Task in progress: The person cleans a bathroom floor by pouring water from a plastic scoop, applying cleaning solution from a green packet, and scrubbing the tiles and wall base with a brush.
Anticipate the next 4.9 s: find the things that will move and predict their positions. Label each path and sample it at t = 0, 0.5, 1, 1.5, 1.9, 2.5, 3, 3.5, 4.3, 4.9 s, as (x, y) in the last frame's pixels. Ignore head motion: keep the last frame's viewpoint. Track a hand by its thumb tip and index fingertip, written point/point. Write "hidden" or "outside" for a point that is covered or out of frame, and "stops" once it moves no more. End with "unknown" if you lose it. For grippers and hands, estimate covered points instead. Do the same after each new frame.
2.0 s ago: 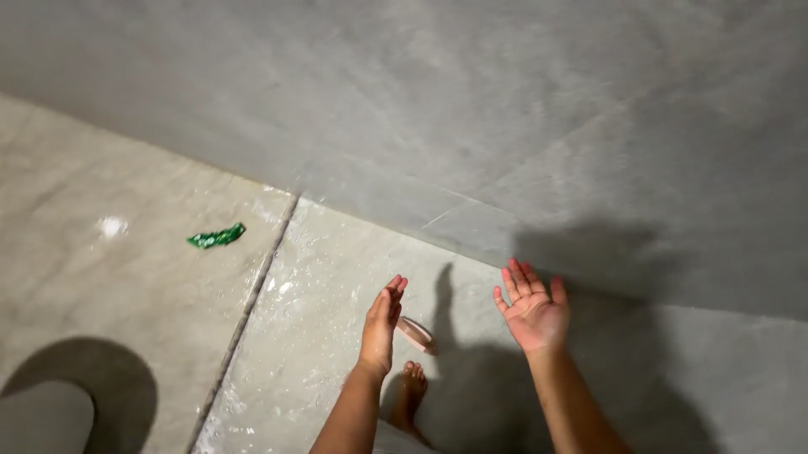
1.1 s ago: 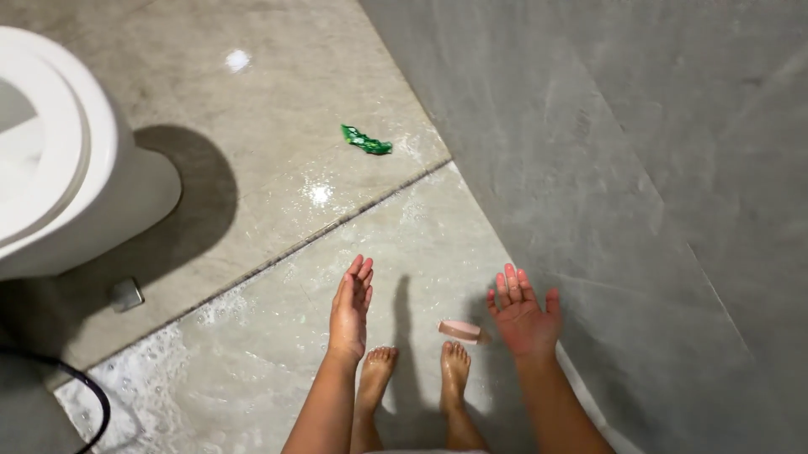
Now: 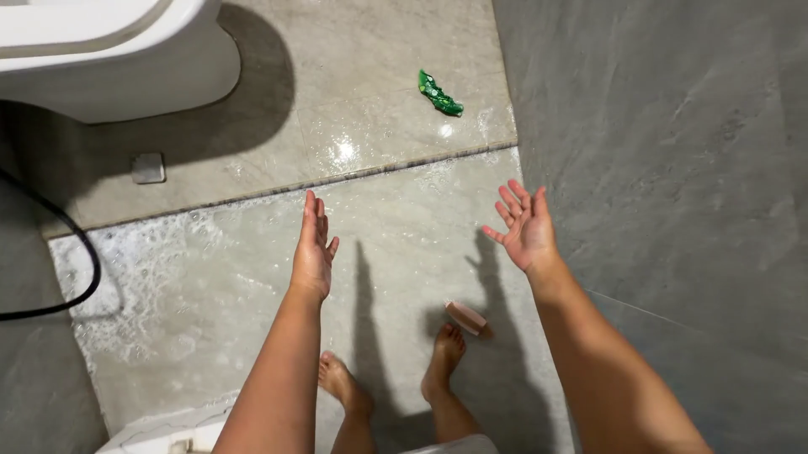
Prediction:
pink scrub brush: (467, 318) (463, 316) (459, 269) (403, 213) stops
green packet: (439, 96) (439, 96) (439, 96) (439, 96) (437, 93) (445, 179) (483, 218) (496, 197) (508, 170) (477, 119)
left hand: (306, 209)/(309, 191) (353, 221)/(355, 210) (379, 198)/(382, 186) (376, 149)/(378, 138) (360, 165)/(360, 155) (449, 202)/(444, 186) (460, 238)/(458, 222) (441, 229)/(445, 221) (434, 228)/(442, 220) (390, 187)/(392, 177)
right hand: (543, 189)/(510, 182) (483, 305)/(486, 310) (465, 266)/(474, 259) (412, 140)/(425, 131) (446, 109)/(447, 104) (455, 198)/(448, 196) (473, 207)/(480, 205) (484, 190)/(493, 193) (502, 181)/(510, 173) (402, 221)/(417, 207)

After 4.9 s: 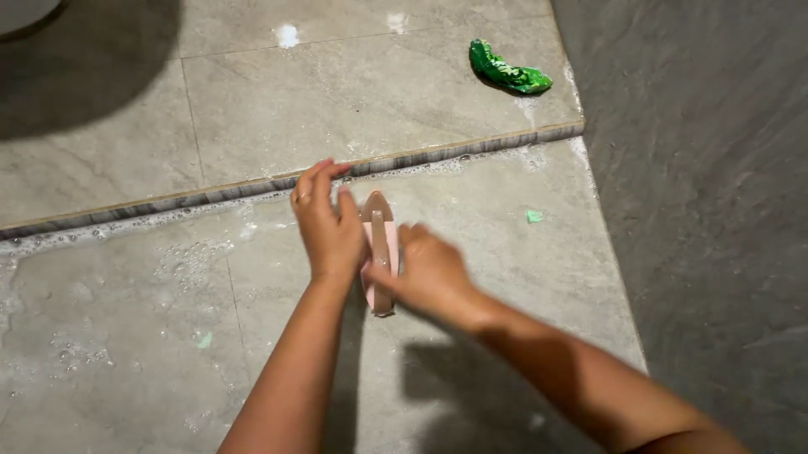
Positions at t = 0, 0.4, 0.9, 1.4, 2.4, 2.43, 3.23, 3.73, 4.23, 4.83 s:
pink scrub brush: (380, 252) (394, 251) (554, 231) (549, 254) (654, 300) (648, 277) (659, 340) (638, 312) (561, 383) (621, 291)
left hand: (344, 194)/(348, 172) (386, 219)/(395, 201) (436, 220)/(441, 200) (444, 257)/(437, 207) (479, 298)/(477, 239) (486, 302)/(485, 243) (546, 373)/(556, 327) (540, 357)/(545, 317) (525, 330)/(532, 298) (478, 296)/(483, 265)
right hand: (372, 270)/(403, 241) (404, 296)/(404, 252) (540, 256)/(574, 208) (546, 277)/(558, 229) (632, 292)/(634, 264) (628, 273)/(633, 247) (645, 359)/(644, 325) (620, 337)/(630, 301) (601, 410)/(624, 369) (597, 317)/(627, 272)

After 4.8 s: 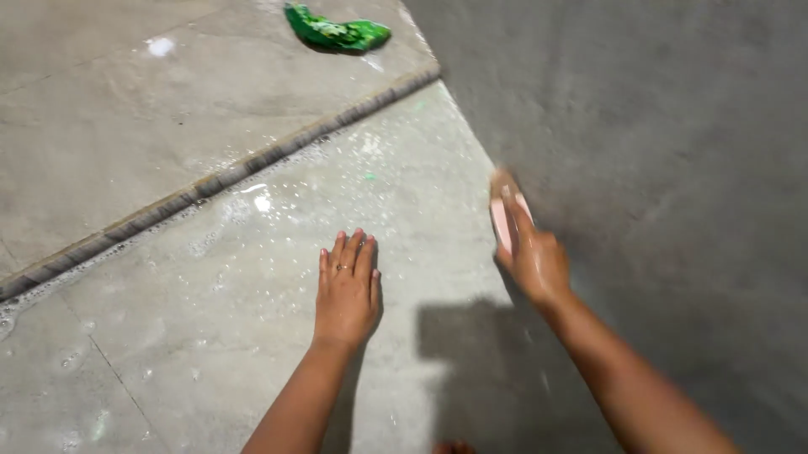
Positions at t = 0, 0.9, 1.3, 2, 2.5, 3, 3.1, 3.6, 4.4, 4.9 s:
pink scrub brush: (511, 217) (398, 111) (369, 156) (292, 223) (255, 219) (220, 229) (217, 228) (230, 232) (261, 258) (252, 263)
left hand: (372, 271)/(369, 238) (281, 259)/(269, 224) (264, 253)/(251, 221) (286, 234)/(291, 215) (267, 256)/(217, 206) (237, 265)/(173, 211) (239, 264)/(176, 210) (251, 273)/(201, 214) (265, 289)/(240, 230) (242, 275)/(210, 240)
right hand: (501, 249)/(513, 197) (384, 107)/(425, 94) (361, 154)/(386, 128) (315, 198)/(299, 180) (293, 210)/(279, 180) (256, 211)/(241, 179) (248, 212)/(231, 179) (262, 197)/(244, 189) (267, 193)/(275, 239) (264, 235)/(282, 248)

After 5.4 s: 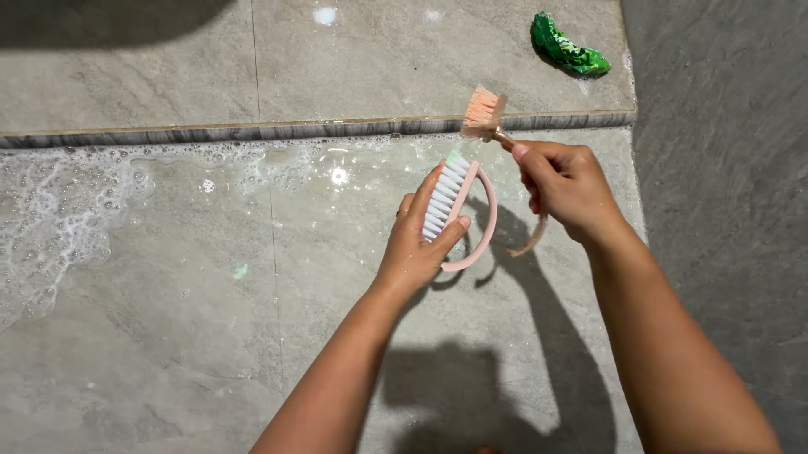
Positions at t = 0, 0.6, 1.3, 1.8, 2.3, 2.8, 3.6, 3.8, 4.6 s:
pink scrub brush: (461, 199) (462, 191) (459, 182) (458, 180) (461, 170) (447, 163) (527, 218) (616, 165) (635, 224)
left hand: (467, 222)/(443, 164) (469, 226)/(441, 162) (467, 217)/(435, 157) (466, 195)/(432, 148) (454, 169)/(435, 145) (438, 166)/(417, 149) (489, 234)/(491, 219) (477, 230)/(478, 200) (493, 230)/(498, 207)
right hand: (517, 149)/(510, 171) (518, 169)/(504, 157) (503, 167)/(493, 149) (489, 158)/(486, 149) (511, 183)/(496, 136) (468, 219)/(488, 136) (540, 243)/(559, 201) (603, 183)/(631, 150) (624, 221)/(643, 182)

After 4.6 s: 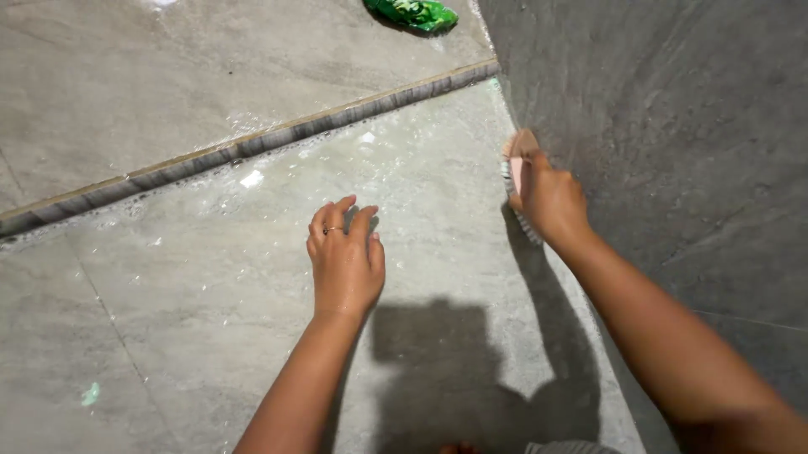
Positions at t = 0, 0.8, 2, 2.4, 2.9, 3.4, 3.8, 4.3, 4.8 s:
pink scrub brush: (521, 180) (531, 188) (595, 309) (566, 168) (464, 102) (409, 144) (519, 174) (497, 146) (466, 112)
left hand: (376, 240)/(376, 212) (462, 276)/(473, 248) (429, 303)/(445, 275) (437, 305)/(456, 277) (406, 281)/(426, 254) (381, 274)/(397, 242) (392, 274)/(413, 243) (391, 274)/(415, 243) (407, 265)/(432, 237)
right hand: (512, 180)/(519, 136) (521, 216)/(543, 174) (581, 317)/(575, 286) (526, 179)/(535, 153) (445, 105)/(485, 68) (420, 119)/(449, 91) (506, 204)/(527, 146) (494, 147)/(513, 109) (451, 110)/(483, 82)

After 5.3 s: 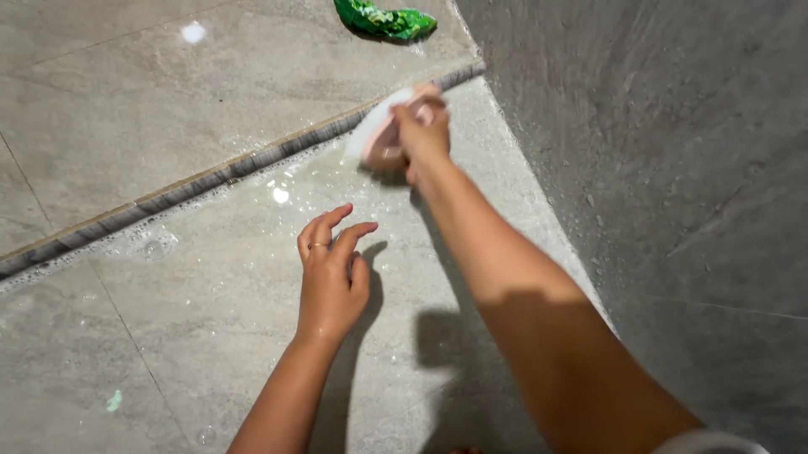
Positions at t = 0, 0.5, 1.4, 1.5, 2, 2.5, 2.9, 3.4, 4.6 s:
pink scrub brush: (393, 126) (300, 164) (397, 138) (412, 118) (34, 251) (137, 201) (174, 240) (162, 361) (196, 352)
left hand: (352, 261)/(374, 230) (289, 248)/(298, 218) (105, 326)/(99, 300) (129, 315)/(126, 290) (68, 387)/(55, 359) outside/(40, 431) outside outside (76, 384)/(88, 342)
right hand: (406, 104)/(437, 101) (301, 157)/(345, 136) (414, 174)/(399, 116) (434, 147)/(409, 111) (92, 255)/(29, 246) (179, 220)/(127, 199) (167, 270)/(132, 227) (186, 380)/(146, 342) (237, 390)/(241, 342)

